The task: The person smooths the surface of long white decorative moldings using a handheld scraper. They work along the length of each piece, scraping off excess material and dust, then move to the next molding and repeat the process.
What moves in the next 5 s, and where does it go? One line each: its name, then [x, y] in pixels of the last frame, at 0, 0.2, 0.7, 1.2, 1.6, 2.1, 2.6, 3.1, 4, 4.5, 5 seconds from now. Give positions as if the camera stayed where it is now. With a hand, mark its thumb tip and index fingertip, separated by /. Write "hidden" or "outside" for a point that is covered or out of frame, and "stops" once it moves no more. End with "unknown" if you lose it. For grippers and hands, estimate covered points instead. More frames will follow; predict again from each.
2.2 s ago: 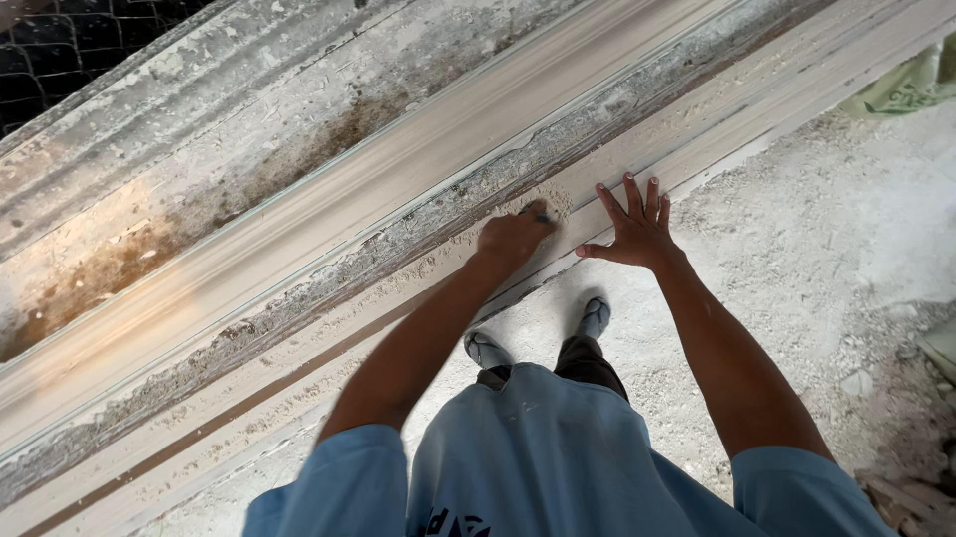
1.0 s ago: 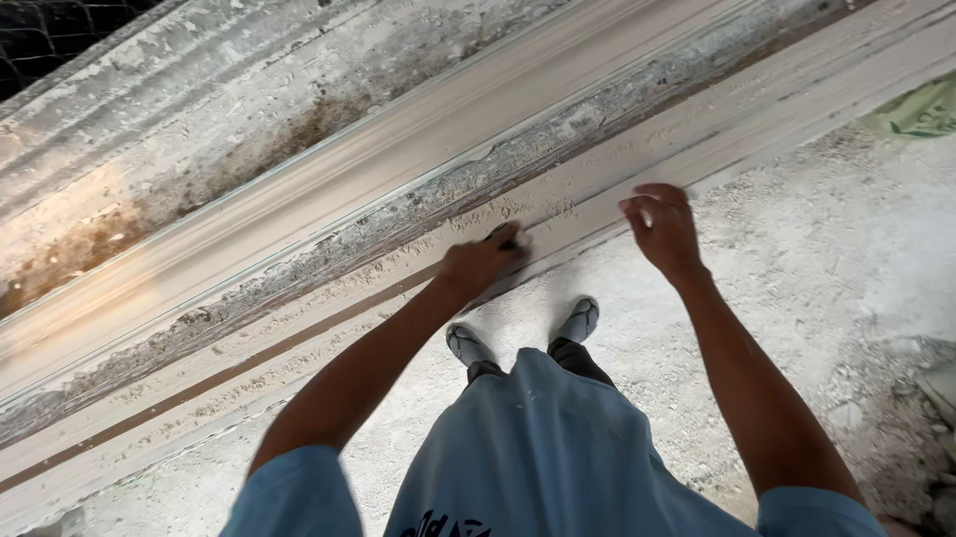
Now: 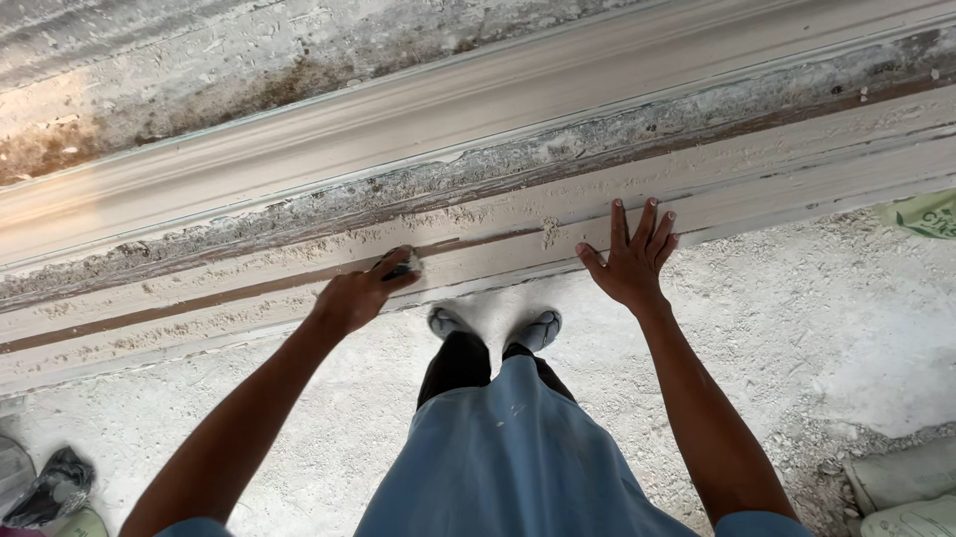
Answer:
scraper with purple and yellow handle: [399, 268] [439, 246] [390, 262] [404, 252] [442, 243] [517, 221] [561, 223] [493, 244] [557, 230] [603, 222] [629, 216]
left hand: [371, 290]/[418, 276] [419, 270]/[463, 261] [381, 278]/[416, 270] [395, 274]/[428, 265] [432, 267]/[459, 259] [508, 246]/[531, 244] [546, 249]/[576, 243] [486, 261]/[518, 249] [540, 253]/[578, 246] [581, 242]/[618, 238] [611, 237]/[641, 233]
right hand: [579, 251]/[617, 204] [575, 255]/[619, 204] [564, 262]/[611, 208] [558, 264]/[608, 209] [557, 264]/[607, 210] [561, 266]/[608, 212] [566, 267]/[609, 210] [713, 239]/[750, 187] stops

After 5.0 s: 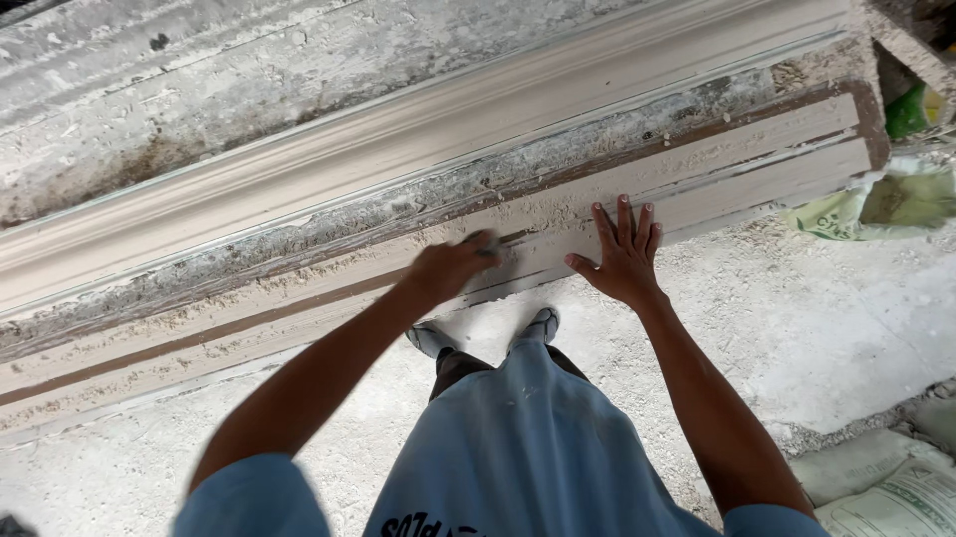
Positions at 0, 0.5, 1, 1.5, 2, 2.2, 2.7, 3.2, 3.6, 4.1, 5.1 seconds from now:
scraper with purple and yellow handle: [482, 246] [508, 237] [546, 220] [572, 209] [446, 251] [513, 219] [551, 220] [579, 215] [575, 213] [545, 226] [691, 179]
left hand: [467, 267]/[496, 261] [487, 259]/[518, 255] [524, 251]/[557, 241] [557, 235]/[586, 228] [432, 273]/[468, 263] [489, 250]/[521, 237] [538, 244]/[572, 232] [567, 237]/[601, 225] [574, 233]/[600, 226] [531, 248]/[565, 240] [670, 202]/[708, 194]
right hand: [567, 262]/[596, 206] [574, 259]/[600, 205] [624, 241]/[668, 190] [619, 242]/[663, 191] [618, 247]/[663, 197] [614, 246]/[657, 194] [699, 226]/[719, 179] [738, 199]/[778, 146] [740, 201]/[783, 149] [725, 206]/[767, 156] [769, 190]/[815, 128]

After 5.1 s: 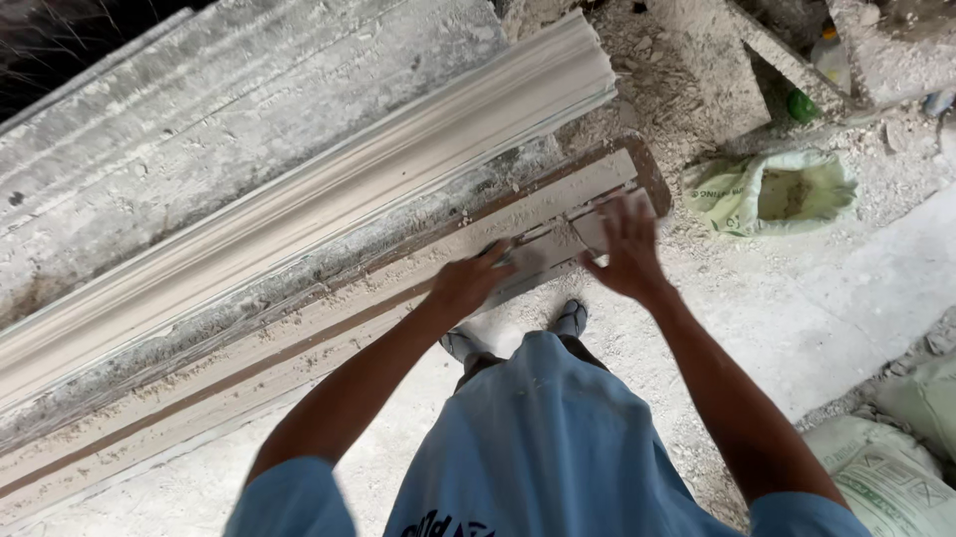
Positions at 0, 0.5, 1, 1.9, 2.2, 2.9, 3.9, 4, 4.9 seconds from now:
scraper with purple and yellow handle: [497, 254] [572, 221] [525, 244] [442, 290] [565, 233] [575, 218] [546, 210] [544, 224] [569, 257]
left hand: [481, 277]/[515, 266] [560, 241]/[590, 236] [508, 271]/[538, 259] [426, 314]/[463, 300] [549, 259]/[579, 247] [566, 239]/[594, 228] [534, 237]/[564, 220] [546, 241]/[574, 225] [570, 281]/[569, 237]
right hand: [578, 252]/[599, 198] [610, 240]/[655, 178] [610, 241]/[664, 180] [613, 239]/[666, 180] [613, 238]/[662, 182] [635, 233]/[674, 191] [628, 224]/[657, 200] [631, 224]/[658, 199] [643, 203]/[656, 179]

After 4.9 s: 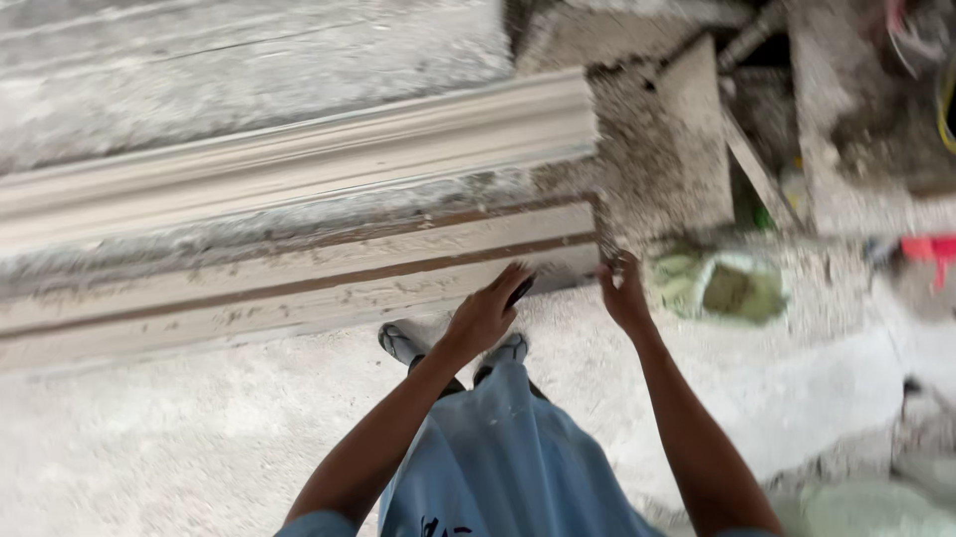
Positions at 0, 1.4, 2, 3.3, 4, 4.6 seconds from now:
scraper with purple and yellow handle: [518, 288] outside outside outside outside outside
left hand: [511, 309]/[525, 270] outside outside outside outside outside
right hand: [603, 269]/[622, 253] outside outside outside outside outside

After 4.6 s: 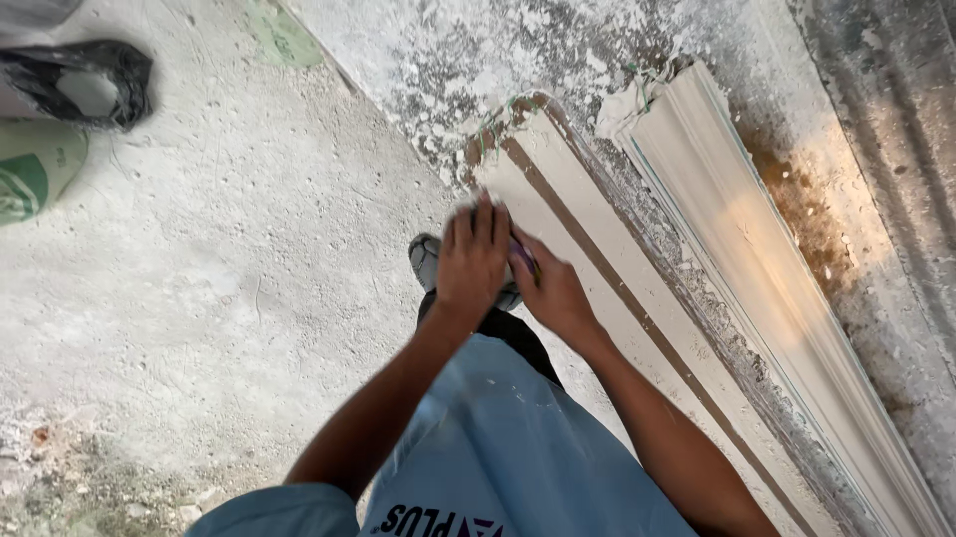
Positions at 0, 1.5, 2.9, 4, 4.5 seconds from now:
scraper with purple and yellow handle: [515, 246] [517, 244] [502, 237] [498, 225] [480, 201]
left hand: [495, 241]/[494, 206] [493, 256]/[509, 215] [475, 237]/[502, 262] [474, 219]/[495, 249] [448, 186]/[475, 226]
right hand: [514, 260]/[515, 225] [520, 267]/[531, 234] [561, 328]/[602, 328] [568, 337]/[599, 323] [569, 341]/[599, 324]

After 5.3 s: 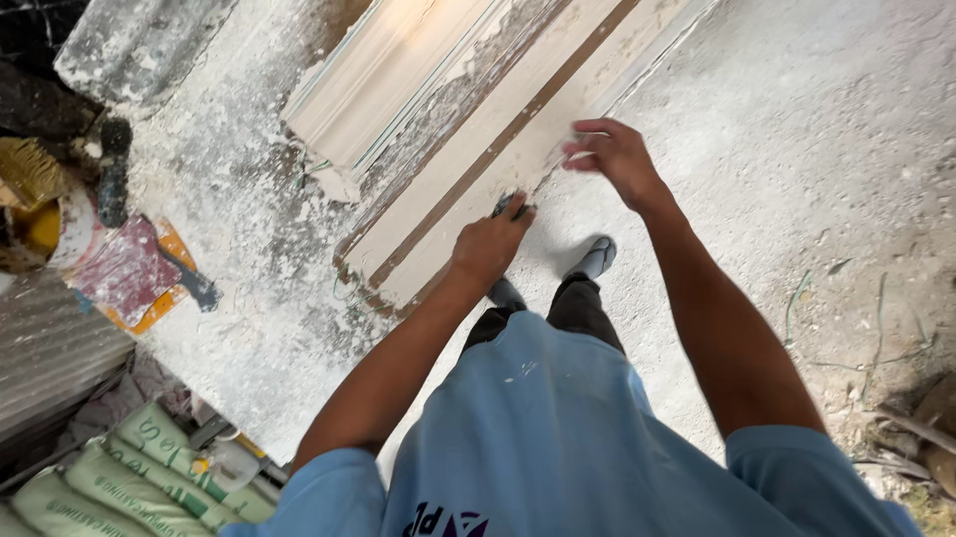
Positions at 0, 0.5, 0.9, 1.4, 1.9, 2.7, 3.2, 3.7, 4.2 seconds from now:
scraper with purple and yellow handle: [509, 207] [509, 197] [486, 214] [540, 163] [531, 189] [551, 176] [559, 178] [593, 123] [627, 139]
left hand: [499, 244]/[524, 219] [499, 229]/[527, 206] [481, 237]/[508, 217] [529, 194]/[555, 178] [519, 217]/[555, 190] [540, 208]/[573, 183] [549, 208]/[579, 180] [576, 153]/[609, 134] [619, 165]/[638, 142]
right hand: [590, 145]/[581, 132] [584, 153]/[592, 103] [603, 147]/[593, 104] [633, 146]/[612, 108] [638, 140]/[613, 105] [710, 82]/[703, 31] [697, 81]/[678, 40] [699, 91]/[690, 43] [706, 92]/[699, 52]

